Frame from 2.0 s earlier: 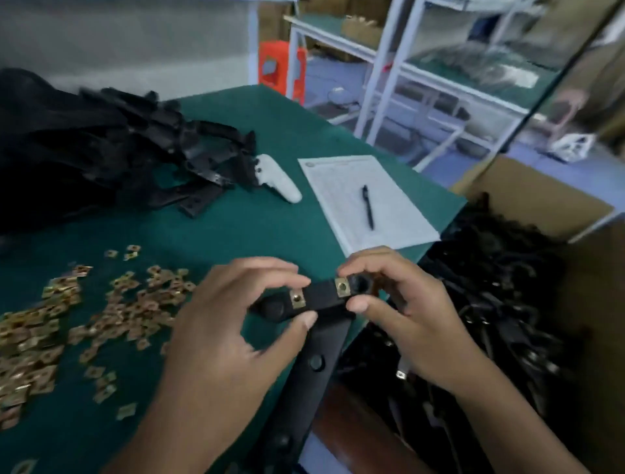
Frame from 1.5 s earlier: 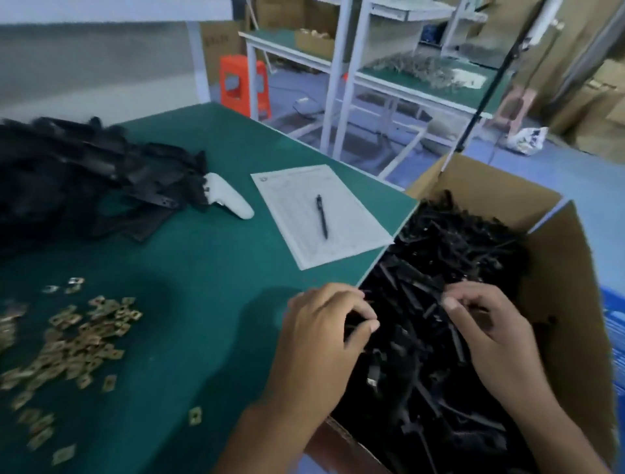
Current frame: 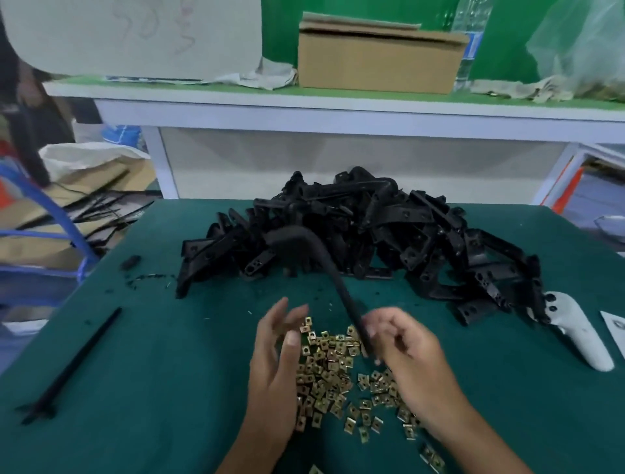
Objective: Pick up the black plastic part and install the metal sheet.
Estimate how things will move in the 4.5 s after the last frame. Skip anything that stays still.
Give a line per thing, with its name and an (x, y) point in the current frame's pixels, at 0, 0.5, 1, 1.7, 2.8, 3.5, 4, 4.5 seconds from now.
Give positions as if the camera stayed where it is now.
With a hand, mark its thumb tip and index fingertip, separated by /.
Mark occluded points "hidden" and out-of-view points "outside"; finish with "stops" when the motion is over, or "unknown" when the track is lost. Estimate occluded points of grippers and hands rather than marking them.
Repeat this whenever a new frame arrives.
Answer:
black plastic bracket: (325, 262) (322, 361) (335, 389) (333, 404) (337, 416) (331, 420) (336, 407) (334, 395)
small brass metal clip: hidden hidden hidden (386, 333) (354, 336) (351, 353) (348, 353) (335, 346)
left hand: (295, 328)/(294, 302) (316, 343)/(302, 331) (338, 359)/(323, 325) (350, 369)/(340, 344) (364, 378)/(350, 355) (363, 381)/(345, 353) (357, 372)/(351, 343) (344, 357)/(338, 338)
right hand: (366, 328)/(357, 333) (338, 400)/(335, 362) (371, 349)/(360, 344) (386, 335)/(382, 325) (357, 338)/(353, 334) (354, 349)/(348, 346) (390, 330)/(393, 323) (388, 336)/(381, 326)

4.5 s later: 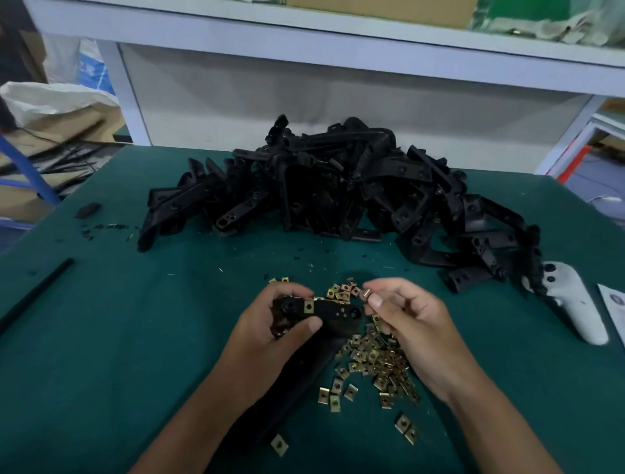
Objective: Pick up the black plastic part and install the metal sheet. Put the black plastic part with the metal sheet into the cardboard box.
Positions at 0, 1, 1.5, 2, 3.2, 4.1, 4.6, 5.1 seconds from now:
black plastic bracket: (303, 360) (305, 381) (305, 377) (329, 368) hidden hidden hidden hidden
black plastic bracket: hidden hidden hidden hidden hidden (491, 254) (445, 261) (240, 378)
small brass metal clip: (309, 307) (308, 325) (303, 320) (318, 309) hidden hidden hidden hidden
small brass metal clip: (367, 294) (344, 315) (337, 323) (354, 304) hidden hidden hidden hidden
left hand: (318, 319)/(313, 298) (337, 345)/(322, 319) (332, 339)/(318, 301) (325, 326)/(322, 304) outside (331, 337)/(325, 321) (333, 346)/(321, 301) (262, 292)/(259, 261)
right hand: (369, 298)/(362, 287) (349, 309)/(343, 310) (349, 308)/(336, 317) (352, 308)/(349, 289) outside (453, 287)/(476, 261) (463, 273)/(446, 253) (234, 437)/(227, 357)

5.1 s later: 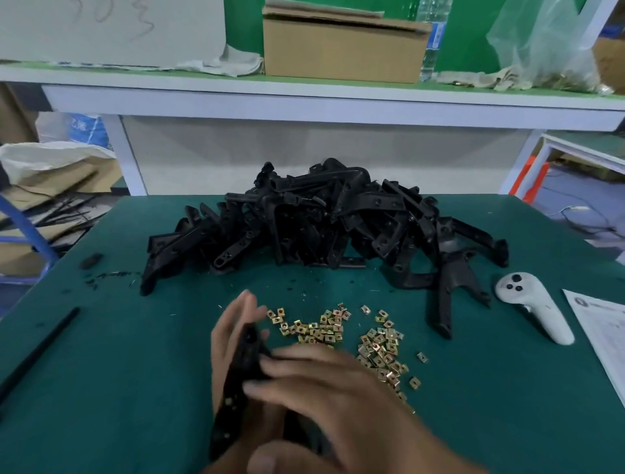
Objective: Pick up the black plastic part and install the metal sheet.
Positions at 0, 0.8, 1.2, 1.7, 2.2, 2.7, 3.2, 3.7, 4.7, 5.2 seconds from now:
black plastic bracket: (249, 396) (317, 403) (313, 411) (319, 412) (321, 413) (324, 414) (337, 421) (345, 435) (330, 413) (334, 419)
small brass metal clip: hidden hidden hidden (374, 319) (368, 319) (374, 323) (365, 326) (348, 361) hidden hidden
left hand: (263, 320)/(258, 294) (331, 358)/(332, 352) (332, 355)/(332, 347) (331, 357)/(331, 343) (335, 361)/(336, 351) (338, 369)/(338, 358) (342, 372)/(353, 376) (359, 388)/(365, 407) (341, 370)/(339, 345) (345, 372)/(340, 350)
right hand: (248, 444)/(237, 379) (358, 349)/(361, 345) (366, 323)/(358, 304) (375, 317)/(361, 301) (369, 323)/(356, 306) (372, 327)/(361, 311) (362, 327)/(357, 319) (353, 363)/(353, 357) (375, 335)/(358, 320) (373, 321)/(359, 304)

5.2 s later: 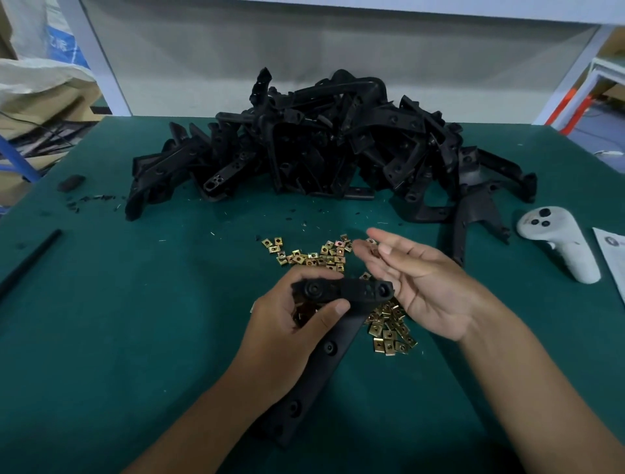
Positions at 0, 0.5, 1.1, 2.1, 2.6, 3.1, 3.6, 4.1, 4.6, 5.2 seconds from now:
black plastic bracket: (330, 345) (333, 346) (333, 350) (339, 358) (336, 356) (336, 351) (333, 344) stops
small brass metal clip: hidden (364, 248) (370, 262) (350, 279) (345, 284) (338, 285) (334, 280) (322, 276) (329, 283) (330, 284)
small brass metal clip: hidden hidden hidden hidden hidden hidden (372, 254) (371, 254) (369, 258) (364, 274)
left hand: (345, 298)/(339, 277) (346, 303)/(343, 281) (351, 309)/(347, 285) (353, 315)/(342, 297) (352, 314)/(332, 293) (345, 306)/(332, 273) (344, 302)/(339, 271) (328, 295)/(322, 268) (336, 298)/(324, 272) (338, 297)/(322, 272)
right hand: (379, 249)/(365, 232) (371, 256)/(354, 240) (368, 246)/(368, 269) (351, 275)/(346, 265) (350, 280)/(339, 273) (361, 270)/(334, 267) (377, 261)/(368, 235) (373, 260)/(368, 233) (375, 250)/(363, 250) (364, 260)/(351, 258)

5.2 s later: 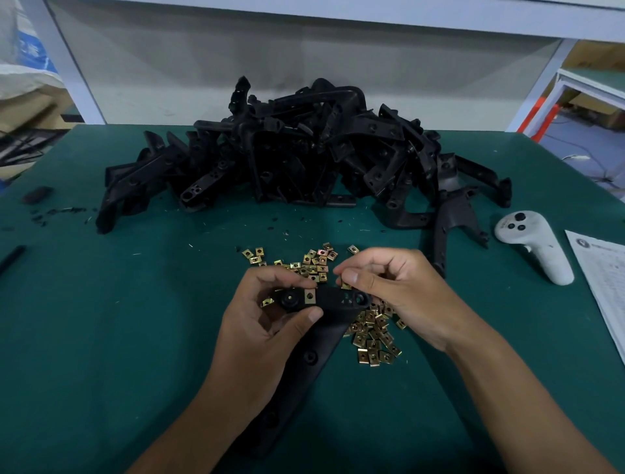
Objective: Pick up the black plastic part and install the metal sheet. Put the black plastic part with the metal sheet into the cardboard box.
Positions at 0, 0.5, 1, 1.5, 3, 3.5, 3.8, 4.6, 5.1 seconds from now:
black plastic bracket: (312, 357) (308, 352) (299, 351) (300, 337) outside hidden hidden hidden hidden
forked black plastic bracket: (454, 213) (454, 213) (454, 213) (454, 213) (454, 213) (454, 213) (455, 219) (248, 306) (279, 332)
small brass metal clip: (311, 296) (302, 290) (294, 284) (283, 277) hidden hidden hidden hidden hidden
small brass metal clip: (346, 284) (339, 280) (332, 279) (323, 265) hidden hidden hidden hidden hidden
left hand: (319, 309)/(302, 284) (311, 301)/(289, 277) (302, 297)/(280, 276) (295, 293)/(266, 263) outside (364, 305)/(360, 288) (322, 303)/(312, 289) (228, 264)/(208, 245) (281, 298)/(261, 287)
right hand: (345, 270)/(332, 268) (337, 303)/(326, 271) (328, 295)/(320, 264) (318, 306)/(307, 288) outside (598, 366)/(603, 355) (413, 239)/(454, 220) (340, 334)/(334, 292) (334, 269)/(322, 266)

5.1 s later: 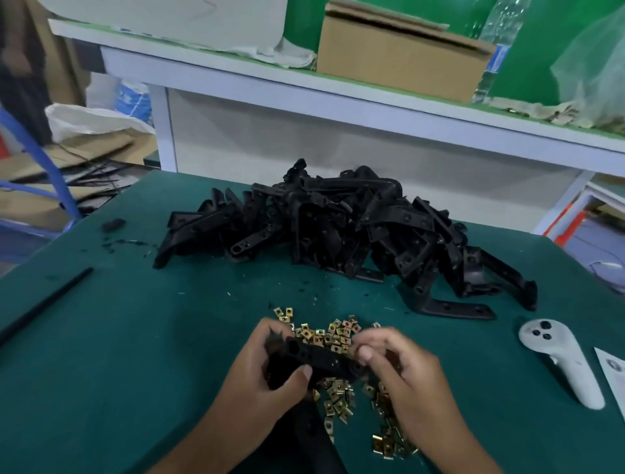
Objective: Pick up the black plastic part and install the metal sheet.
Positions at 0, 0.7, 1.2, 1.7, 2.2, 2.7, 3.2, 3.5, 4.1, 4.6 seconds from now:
forked black plastic bracket: (298, 401) (316, 427) (319, 436) (322, 427) (318, 420) (314, 423) (314, 436) (315, 435) (314, 436) (311, 432)
small brass metal clip: hidden (350, 359) (341, 369) (334, 370) (323, 362) (325, 361) (315, 371) (314, 371) (315, 372) (312, 367)
small brass metal clip: hidden hidden hidden hidden hidden hidden (360, 359) (361, 356) (351, 372) (347, 374)
left hand: (310, 368)/(292, 352) (334, 396)/(337, 357) (340, 408)/(335, 364) (332, 399)/(326, 345) (322, 381)/(328, 357) (326, 378)/(332, 344) (334, 403)/(326, 365) (335, 402)/(325, 365) (337, 403)/(327, 366) (335, 397)/(324, 363)
right hand: (361, 348)/(351, 343) (355, 351)/(344, 360) (347, 368)/(340, 364) (360, 350)/(331, 352) (356, 377)/(353, 358) (364, 348)/(366, 348) (359, 356)/(352, 344) (353, 365)/(352, 338) (350, 369)/(350, 348) (355, 363)/(352, 357)

